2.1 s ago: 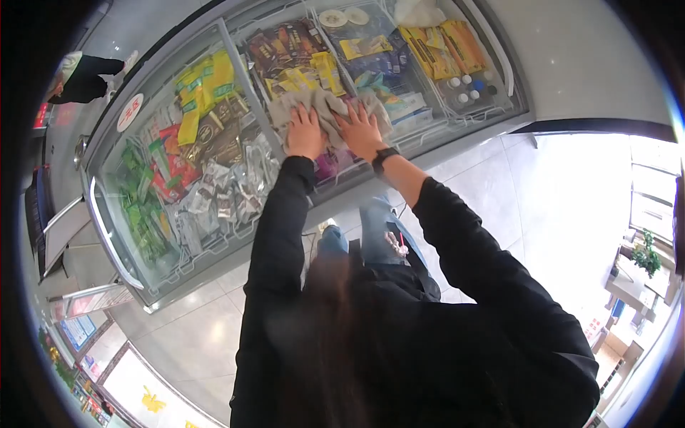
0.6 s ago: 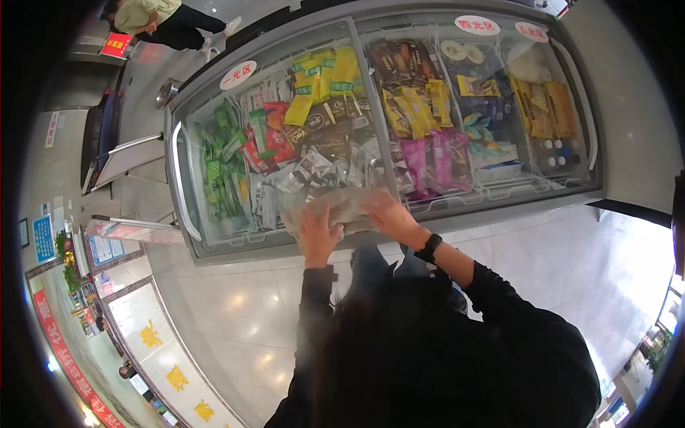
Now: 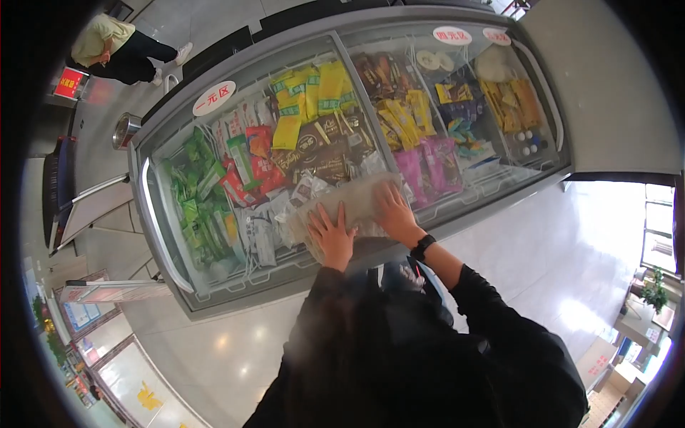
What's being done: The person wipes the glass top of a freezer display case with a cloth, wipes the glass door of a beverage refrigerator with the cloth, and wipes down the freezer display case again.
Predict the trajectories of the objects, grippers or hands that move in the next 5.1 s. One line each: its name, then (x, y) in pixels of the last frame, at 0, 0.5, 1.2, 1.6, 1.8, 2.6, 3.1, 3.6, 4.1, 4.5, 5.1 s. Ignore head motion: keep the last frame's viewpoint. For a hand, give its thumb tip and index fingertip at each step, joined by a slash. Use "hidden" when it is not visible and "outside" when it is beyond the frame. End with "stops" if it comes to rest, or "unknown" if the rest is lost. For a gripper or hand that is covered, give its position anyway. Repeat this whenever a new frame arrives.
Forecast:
beige cleaning cloth: (351, 208) (319, 102) (312, 98) (315, 186) (300, 250) (248, 154) (234, 108) (231, 141) (224, 273) (207, 246) (178, 160)
left hand: (355, 228)/(341, 203) (334, 124)/(314, 99) (332, 117)/(308, 98) (331, 212)/(311, 186) (310, 270)/(291, 249) (252, 169)/(236, 149) (234, 122)/(221, 110) (237, 156)/(221, 140) (233, 291)/(215, 276) (211, 260)/(193, 243) (183, 171)/(172, 159)
right hand: (376, 219)/(375, 191) (336, 112)/(336, 81) (329, 105)/(330, 81) (332, 194)/(334, 168) (321, 260)/(323, 235) (261, 166)/(270, 133) (239, 117)/(248, 89) (244, 150)/(249, 124) (241, 280)/(236, 258) (220, 258)/(219, 233) (184, 171)/(189, 146)

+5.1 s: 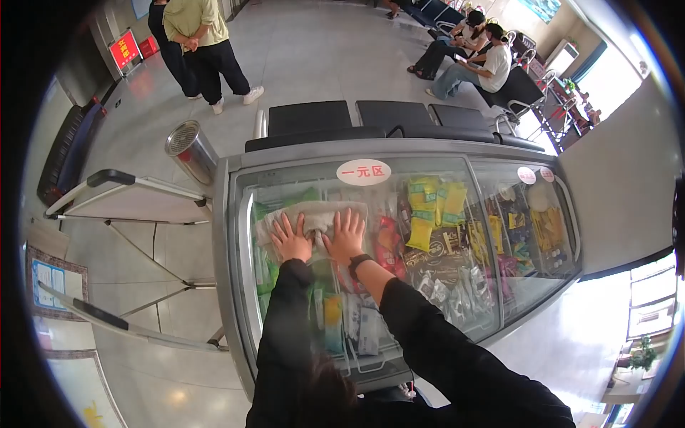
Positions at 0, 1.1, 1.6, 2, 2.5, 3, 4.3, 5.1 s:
beige cleaning cloth: (315, 220) (318, 286) (305, 382) (274, 392) (378, 374) (485, 334) (566, 282) (572, 271)
left hand: (313, 234)/(301, 214) (319, 305)/(305, 285) (302, 404)/(296, 387) (281, 408)/(269, 394) (375, 385)/(376, 371) (479, 347)/(491, 329) (561, 293)/(565, 278) (575, 281)/(578, 268)
right hand: (323, 236)/(339, 212) (330, 301)/(342, 277) (319, 397)/(323, 381) (293, 409)/(285, 395) (402, 394)/(407, 378) (486, 357)/(494, 351) (572, 295)/(570, 296) (576, 279)/(576, 277)

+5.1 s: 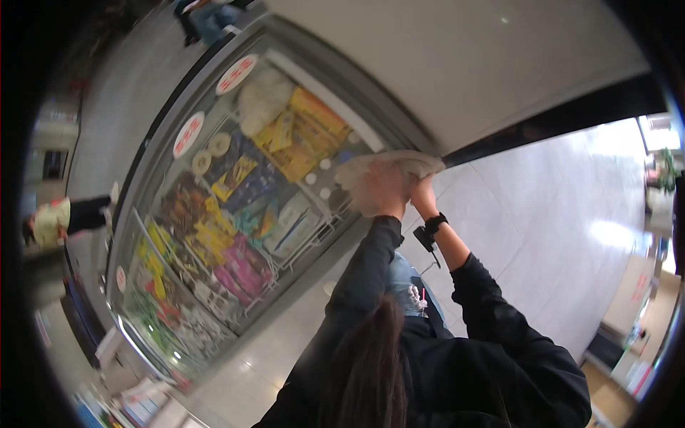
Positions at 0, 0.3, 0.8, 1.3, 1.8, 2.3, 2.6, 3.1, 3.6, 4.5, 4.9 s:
beige cleaning cloth: (383, 174) (347, 222) (246, 327) (276, 294) (331, 241) (239, 351) (223, 356) (203, 370) (188, 388) (183, 390) (155, 377)
left hand: (403, 190)/(393, 164) (353, 242)/(349, 223) (252, 336)/(240, 329) (295, 305)/(278, 299) (345, 259)/(328, 250) (253, 348)/(234, 355) (237, 357)/(214, 357) (222, 375)/(199, 370) (200, 390)/(183, 387) (190, 399)/(179, 394) (158, 378)/(154, 376)
right hand: (408, 182)/(419, 171) (369, 238)/(380, 215) (266, 333)/(245, 323) (305, 292)/(284, 291) (372, 236)/(343, 227) (263, 341)/(241, 343) (244, 358)/(224, 352) (223, 374)/(207, 368) (200, 390)/(188, 388) (191, 391)/(184, 389) (158, 382)/(148, 376)

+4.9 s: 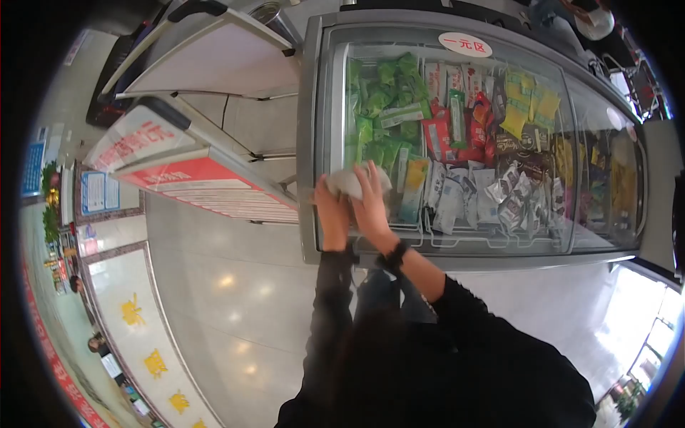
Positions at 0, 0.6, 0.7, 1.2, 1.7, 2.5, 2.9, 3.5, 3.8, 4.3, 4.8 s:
beige cleaning cloth: (351, 183) (344, 212) (341, 196) (332, 96) hidden hidden hidden hidden hidden hidden hidden
left hand: (343, 191)/(327, 177) (341, 235)/(318, 222) (344, 231)/(326, 215) (350, 118)/(332, 104) (353, 57)/(337, 54) (352, 151)/(333, 136) (348, 218)/(331, 200) (348, 130)/(333, 118) (353, 89)/(338, 80) (353, 94)/(339, 87) (347, 186)/(334, 175)
right hand: (356, 200)/(356, 168) (337, 224)/(350, 195) (331, 207)/(344, 178) (331, 102)/(345, 64) (331, 51)/(352, 24) (328, 132)/(339, 92) (322, 198)/(339, 165) (329, 105)/(339, 66) (333, 66)/(341, 34) (331, 66)/(347, 33) (323, 159)/(339, 124)

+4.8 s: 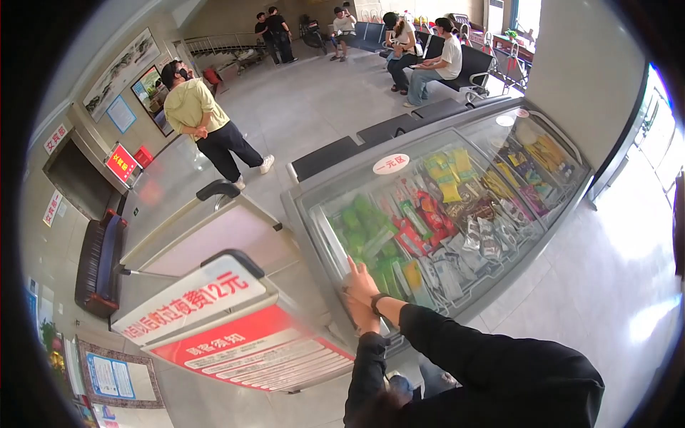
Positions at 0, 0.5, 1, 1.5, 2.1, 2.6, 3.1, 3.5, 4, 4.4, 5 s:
beige cleaning cloth: hidden (402, 343) (485, 287) (484, 265) (492, 250) (537, 215) (556, 199) (554, 185) (560, 176) (574, 165) (573, 162)
left hand: (374, 301)/(361, 298) (402, 366)/(394, 354) (452, 297)/(464, 277) (441, 279)/(440, 260) (490, 263)/(481, 240) (536, 227)/(527, 209) (553, 206)/(545, 189) (554, 196)/(544, 183) (560, 180)/(550, 176) (576, 172)/(566, 166) (575, 172)/(568, 161)
right hand: (350, 287)/(350, 258) (410, 353)/(404, 329) (513, 293)/(508, 280) (495, 306)/(491, 294) (505, 271)/(501, 259) (550, 232)/(548, 222) (566, 211)/(563, 203) (569, 195)/(564, 187) (572, 177)/(568, 173) (582, 165)/(579, 161) (578, 165)/(573, 155)

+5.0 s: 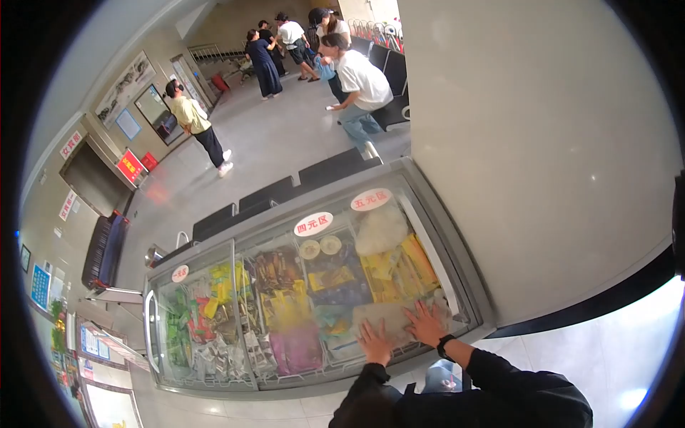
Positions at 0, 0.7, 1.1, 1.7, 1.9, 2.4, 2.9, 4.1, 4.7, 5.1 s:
beige cleaning cloth: (398, 321) (372, 265) (370, 259) (383, 311) (387, 335) (392, 339) (396, 295) (392, 288) (405, 342) (404, 349)
left hand: (395, 339)/(382, 319) (373, 276)/(356, 260) (369, 269)/(352, 253) (378, 333)/(362, 312) (381, 358)/(367, 338) (385, 354)/(376, 346) (388, 307)/(382, 297) (388, 304)/(381, 298) (400, 356)/(400, 349) (395, 359)/(394, 352)
right hand: (407, 330)/(405, 309) (379, 269)/(376, 251) (376, 262)/(372, 246) (393, 326)/(391, 306) (396, 353)/(395, 334) (399, 355)/(397, 337) (396, 297)/(392, 279) (396, 297)/(392, 281) (416, 353)/(413, 337) (414, 358)/(413, 345)

